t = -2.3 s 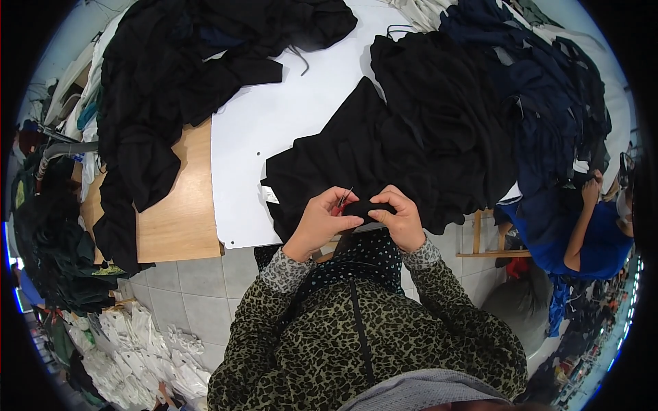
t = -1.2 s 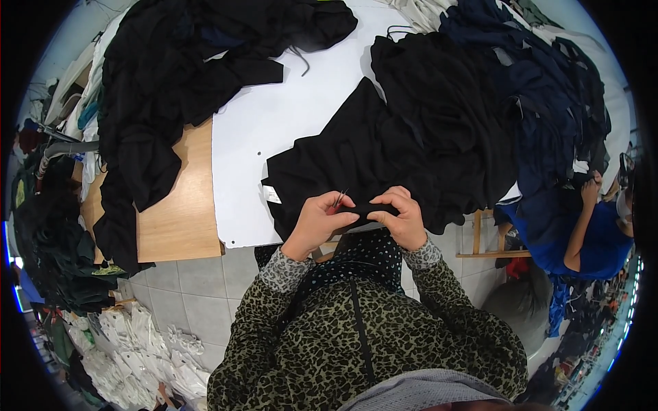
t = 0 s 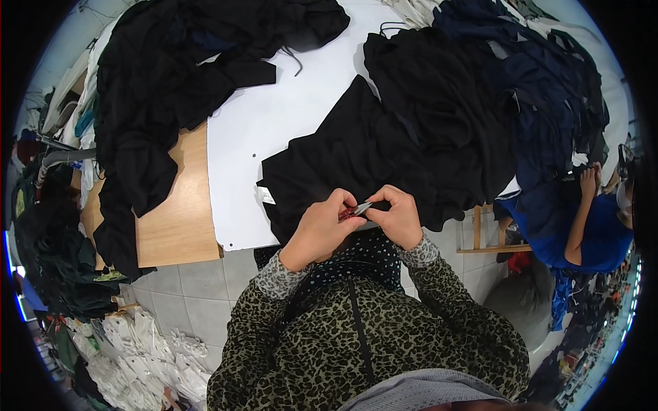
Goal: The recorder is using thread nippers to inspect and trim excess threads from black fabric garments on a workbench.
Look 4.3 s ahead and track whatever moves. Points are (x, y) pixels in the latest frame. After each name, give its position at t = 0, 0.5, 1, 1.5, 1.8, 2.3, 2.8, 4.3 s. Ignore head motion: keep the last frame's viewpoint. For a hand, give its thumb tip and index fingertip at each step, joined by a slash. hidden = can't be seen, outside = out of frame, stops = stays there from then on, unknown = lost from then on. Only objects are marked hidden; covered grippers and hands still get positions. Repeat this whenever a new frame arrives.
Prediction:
black garment: (334, 163) (334, 163) (351, 159) (354, 169) (359, 169) (354, 163) (352, 165) (329, 155)
thread nippers: (355, 212) (350, 210) (324, 205) (297, 198) (288, 201) (246, 200) (244, 206) (314, 210)
left hand: (361, 220)/(350, 206) (357, 217)/(347, 207) (345, 216)/(340, 189) (314, 198)/(314, 195) (303, 200)/(292, 196) (261, 194)/(254, 198) (259, 201)/(252, 204) (338, 197)/(342, 183)
right hand: (367, 209)/(373, 202) (364, 212)/(371, 205) (354, 211)/(360, 196) (423, 190)/(395, 179) (444, 178)/(418, 165) unknown

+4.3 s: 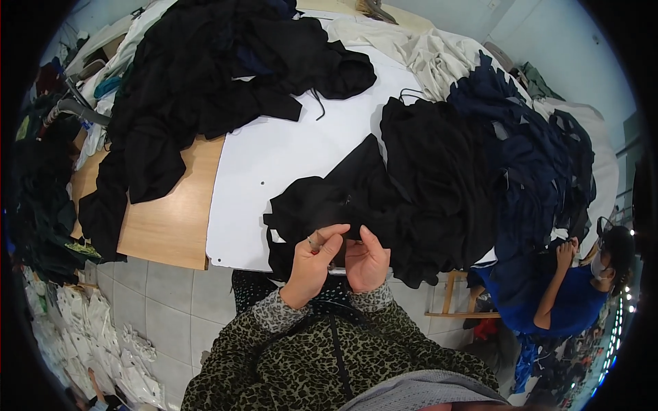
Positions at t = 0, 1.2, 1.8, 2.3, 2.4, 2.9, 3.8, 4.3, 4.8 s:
black garment: (337, 200) (342, 204) (344, 206) (341, 209) (342, 209) (338, 210) (348, 202) (342, 210) (339, 215)
thread nippers: (314, 246) (283, 248) (262, 244) (236, 247) (232, 246) (219, 250) (308, 242) (260, 245) (242, 250)
left hand: (338, 238)/(343, 227) (286, 222)/(287, 209) (262, 221)/(263, 209) (234, 222)/(235, 211) (230, 222)/(231, 211) (218, 225)/(217, 215) (314, 220)/(315, 208) (267, 225)/(267, 210) (241, 226)/(240, 212)
right hand: (365, 229)/(363, 217) (396, 226)/(383, 215) (399, 227)/(386, 216) (410, 231)/(395, 219) (412, 231)/(396, 219) (418, 233)/(403, 220) (401, 231)/(383, 216) (404, 233)/(383, 221) (432, 233)/(415, 218)

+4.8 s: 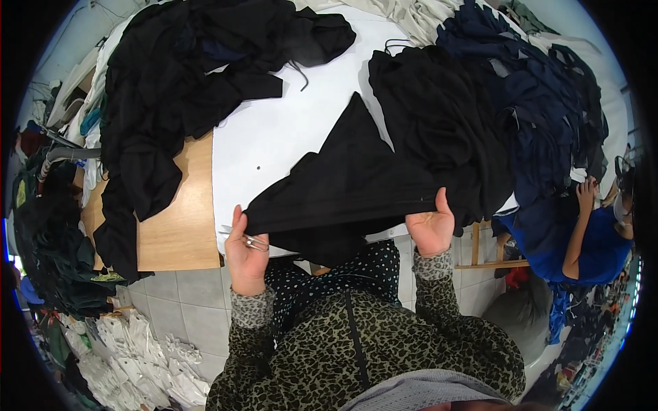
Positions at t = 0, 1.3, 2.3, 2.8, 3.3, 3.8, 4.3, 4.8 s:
thread nippers: (250, 240) (360, 236) (336, 242) (301, 238) (288, 237) (310, 237) (302, 235) (303, 236)
left hand: (243, 217)/(240, 202) (363, 229)/(369, 216) (349, 242)/(357, 229) (293, 212)/(305, 198) (280, 213)/(293, 200) (304, 211)/(314, 196) (312, 217)/(306, 201) (318, 219)/(309, 201)
right hand: (444, 189)/(423, 175) (416, 196)/(382, 192) (413, 205)/(396, 194) (420, 206)/(412, 202) (419, 204)/(413, 198) (389, 215)/(369, 214) (391, 210)/(387, 221) (395, 209)/(386, 214)

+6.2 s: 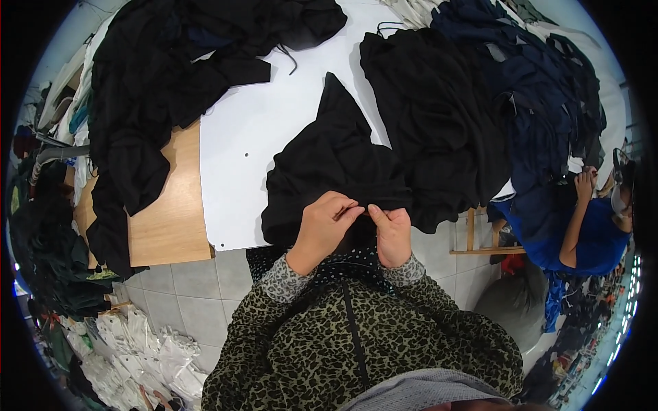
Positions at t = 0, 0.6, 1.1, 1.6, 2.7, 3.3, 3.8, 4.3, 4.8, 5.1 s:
thread nippers: (340, 213) (335, 216) (329, 215) (347, 236) (350, 237) (353, 238) (342, 234) (337, 206) (343, 212) (345, 215)
left hand: (358, 210)/(354, 204) (352, 216)/(349, 203) (341, 211)/(340, 203) (342, 220)/(347, 210) (360, 220)/(364, 211) (357, 224)/(365, 214) (359, 218)/(359, 208) (351, 199)/(347, 197) (345, 229)/(335, 202) (347, 231)/(335, 210)
right hand: (372, 206)/(371, 192) (376, 202)/(369, 197) (363, 208)/(368, 201) (383, 201)/(376, 198) (364, 214)/(366, 210) (362, 215)/(364, 214) (359, 215)/(363, 212) (352, 218)/(356, 212) (353, 213)/(358, 209) (356, 214)/(358, 209)

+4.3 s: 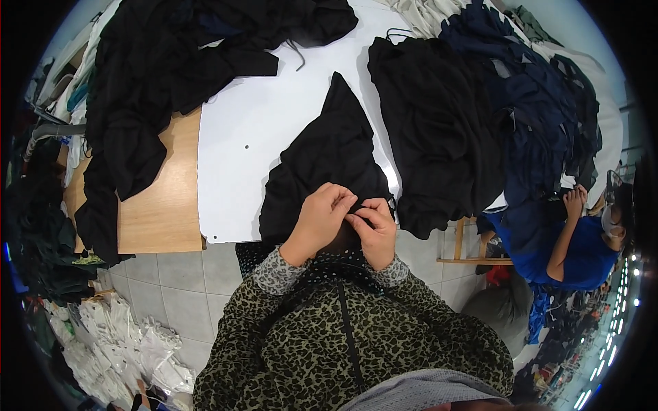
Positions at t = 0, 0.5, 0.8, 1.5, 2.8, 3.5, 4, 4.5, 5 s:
thread nippers: (336, 206) (343, 212) (345, 215) (350, 214) (349, 208) (339, 222) (337, 228) (336, 233) (335, 238)
left hand: (351, 199)/(347, 197) (343, 229)/(335, 201) (345, 231)/(335, 209) (351, 230)/(341, 208) (345, 208)/(349, 191) (335, 216)/(343, 204) (342, 217)/(340, 202) (341, 223)/(341, 207) (346, 217)/(346, 217)
right hand: (350, 218)/(354, 213) (352, 213)/(356, 210) (354, 215)/(357, 210) (357, 216)/(359, 210) (368, 208)/(372, 191) (370, 209)/(374, 204) (371, 200)/(372, 187) (372, 205)/(375, 192) (362, 218)/(367, 213)

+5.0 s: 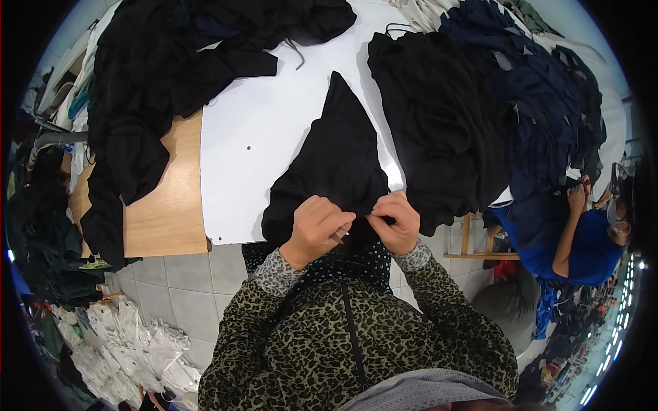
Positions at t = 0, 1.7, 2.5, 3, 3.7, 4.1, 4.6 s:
thread nippers: (338, 237) (338, 204) (350, 213) (337, 204) (344, 208) (349, 205) (335, 205)
left hand: (349, 216)/(349, 216) (355, 205)/(353, 205) (350, 216)/(348, 210) (349, 210)/(347, 209) (352, 209)/(352, 205) (351, 206)/(349, 200) (350, 200)/(346, 200)

